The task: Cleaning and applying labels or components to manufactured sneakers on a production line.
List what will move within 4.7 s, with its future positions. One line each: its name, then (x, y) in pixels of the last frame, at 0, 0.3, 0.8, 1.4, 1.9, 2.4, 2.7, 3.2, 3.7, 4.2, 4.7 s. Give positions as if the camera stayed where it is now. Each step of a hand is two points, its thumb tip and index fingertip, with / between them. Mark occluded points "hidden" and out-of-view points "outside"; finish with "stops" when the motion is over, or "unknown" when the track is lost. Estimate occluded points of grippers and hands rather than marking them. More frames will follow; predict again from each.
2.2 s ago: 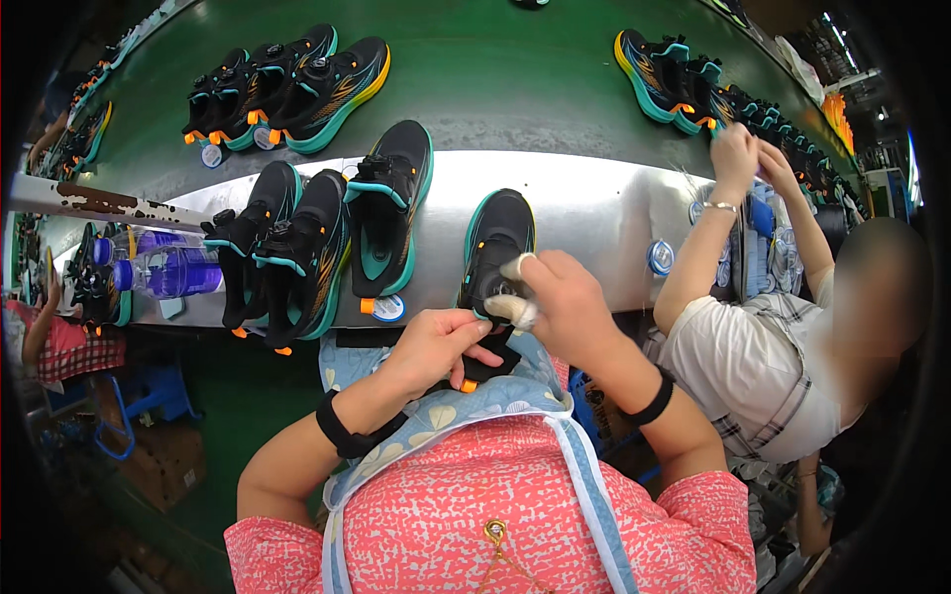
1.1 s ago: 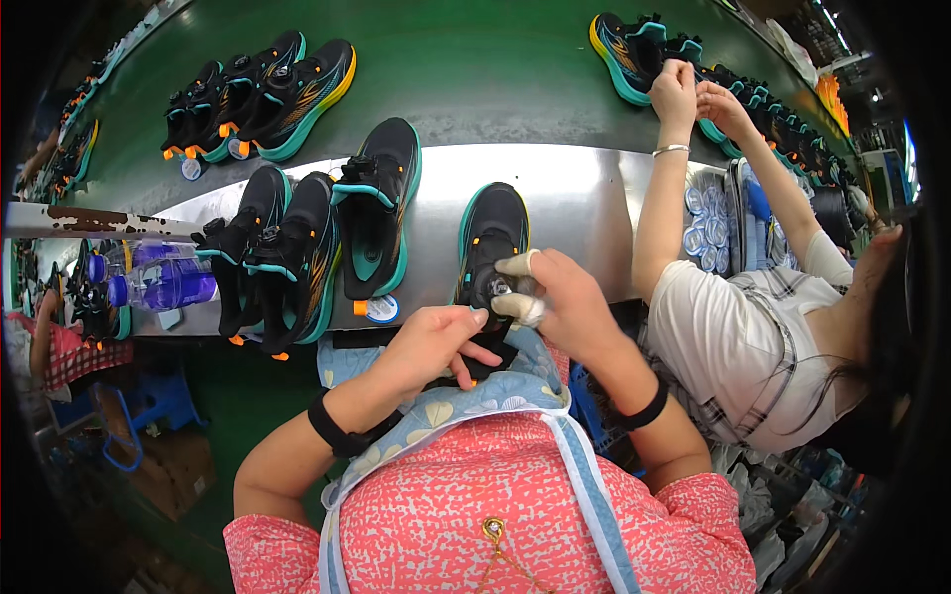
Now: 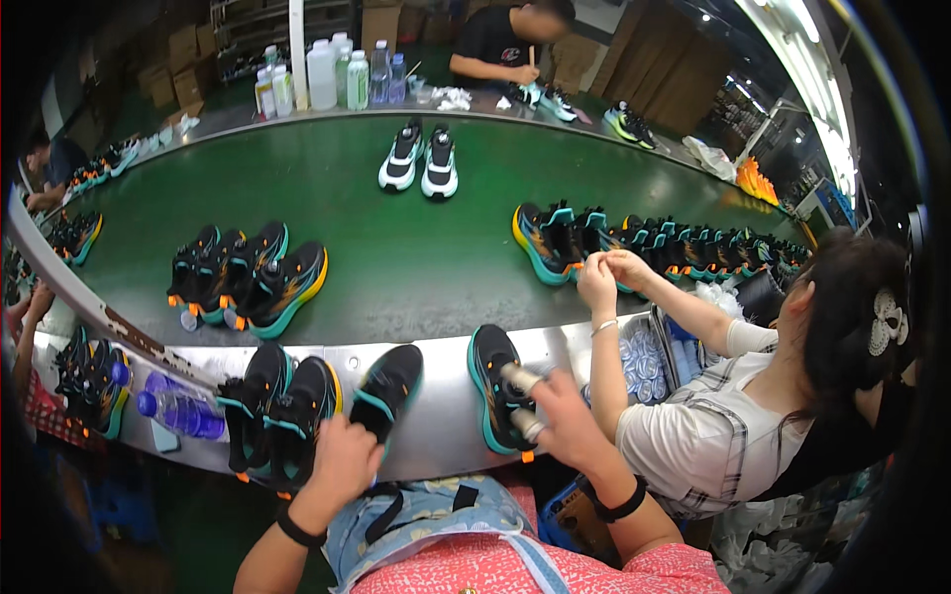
black sneaker with teal and yellow sole: (501, 389) (515, 373) stops
black and teal sneaker with round tag: (382, 398) (397, 417) (406, 425) (410, 426) (412, 425) stops
left hand: (382, 451)/(372, 451) (380, 443)/(373, 443) (372, 426)/(365, 422) (369, 433)/(371, 440) (396, 452)/(406, 464) (404, 454)/(419, 462) (404, 460)/(420, 467) (413, 455)/(428, 464) (417, 456)/(434, 463) (423, 460)/(440, 466) (422, 459)/(441, 465)
right hand: (524, 417)/(508, 371) (418, 436)/(392, 381) (424, 446)/(396, 414) (424, 447)/(400, 420) (413, 443)/(416, 420) (419, 453)/(416, 426) (419, 454)/(425, 435) (427, 450)/(417, 424) (427, 449)/(423, 426) (428, 446)/(431, 420) (430, 441)/(428, 416)

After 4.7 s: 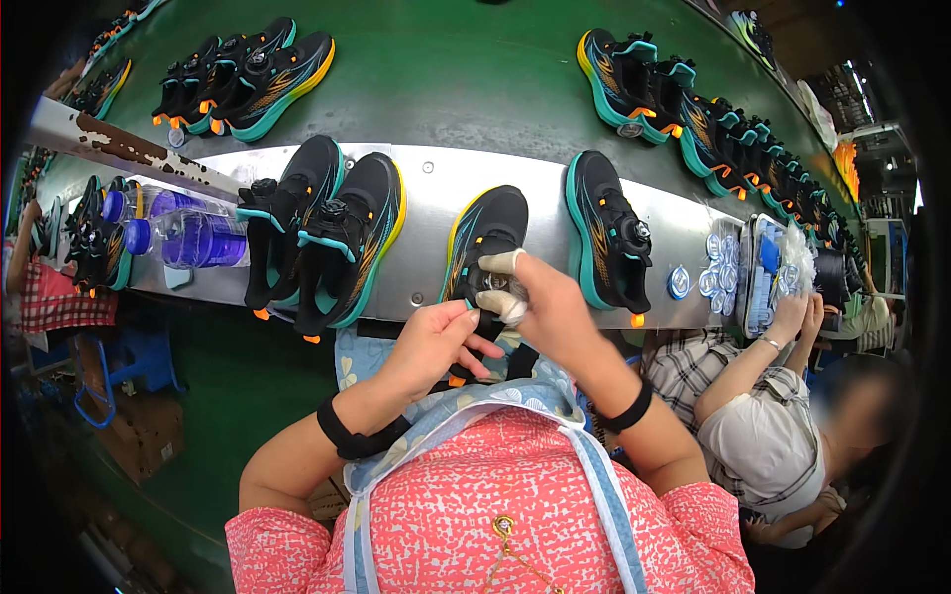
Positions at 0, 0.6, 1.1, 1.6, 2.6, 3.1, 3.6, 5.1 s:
black sneaker with teal and yellow sole: (611, 235) (611, 235) (611, 235) (561, 243) (456, 17) stops
black and teal sneaker with round tag: (483, 267) (489, 270) (496, 274) (503, 246) (372, 33) stops
black sneaker with teal and yellow sole: (614, 83) (614, 83) (614, 83) (614, 83) (455, 218) (449, 224) (449, 224) (470, 246)
black sneaker with teal and yellow sole: (664, 98) (664, 98) (664, 98) (664, 98) (534, 243) (518, 250) (523, 277) (534, 290)
left hand: (475, 315)/(495, 325) (505, 321)/(481, 236) (499, 319)/(481, 235) (542, 325)/(556, 292) (437, 269)/(425, 220) (493, 331)/(510, 326) (506, 301)/(507, 312) (424, 259)/(419, 253)
right hand: (493, 294)/(498, 262) (478, 295)/(467, 251) (511, 294)/(509, 261) (583, 272)/(587, 235) (496, 374)/(485, 327) (538, 286)/(505, 227) (541, 304)/(521, 262) (472, 281)/(455, 229)

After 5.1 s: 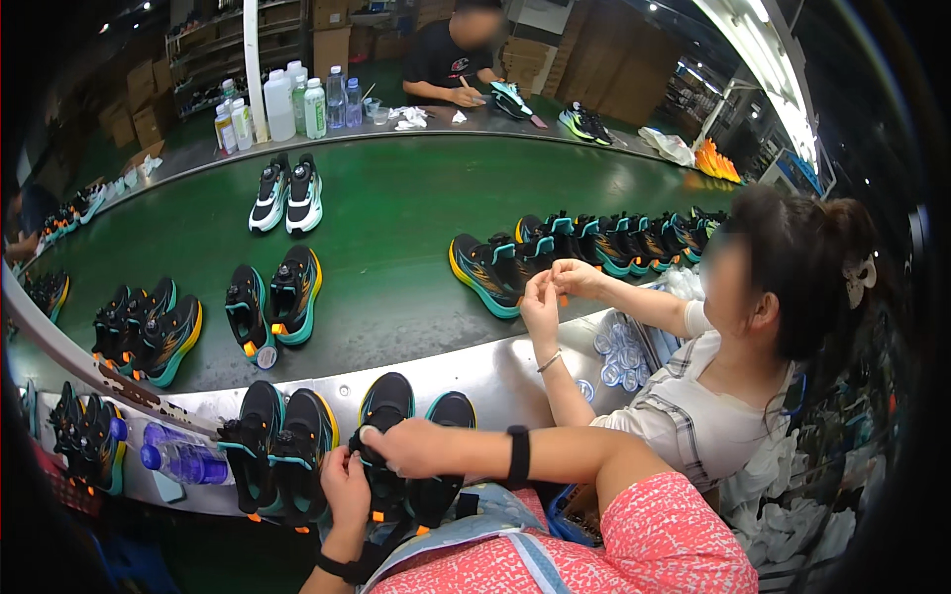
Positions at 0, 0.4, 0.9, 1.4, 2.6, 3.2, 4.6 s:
black sneaker with teal and yellow sole: (441, 453) (437, 464) (442, 458) (446, 460) (462, 444) (462, 445) (473, 442)
left hand: (354, 457)/(350, 453) (406, 459)/(402, 447) (405, 449)/(405, 432) (414, 456)/(418, 438) (464, 479)/(479, 486) (460, 481)/(476, 480) (486, 476)/(440, 429)
right hand: (392, 462)/(367, 430) (445, 484)/(425, 466) (440, 478)/(437, 458) (461, 482)/(454, 459) (473, 467)/(474, 443) (470, 461)/(470, 440) (490, 467)/(466, 443)

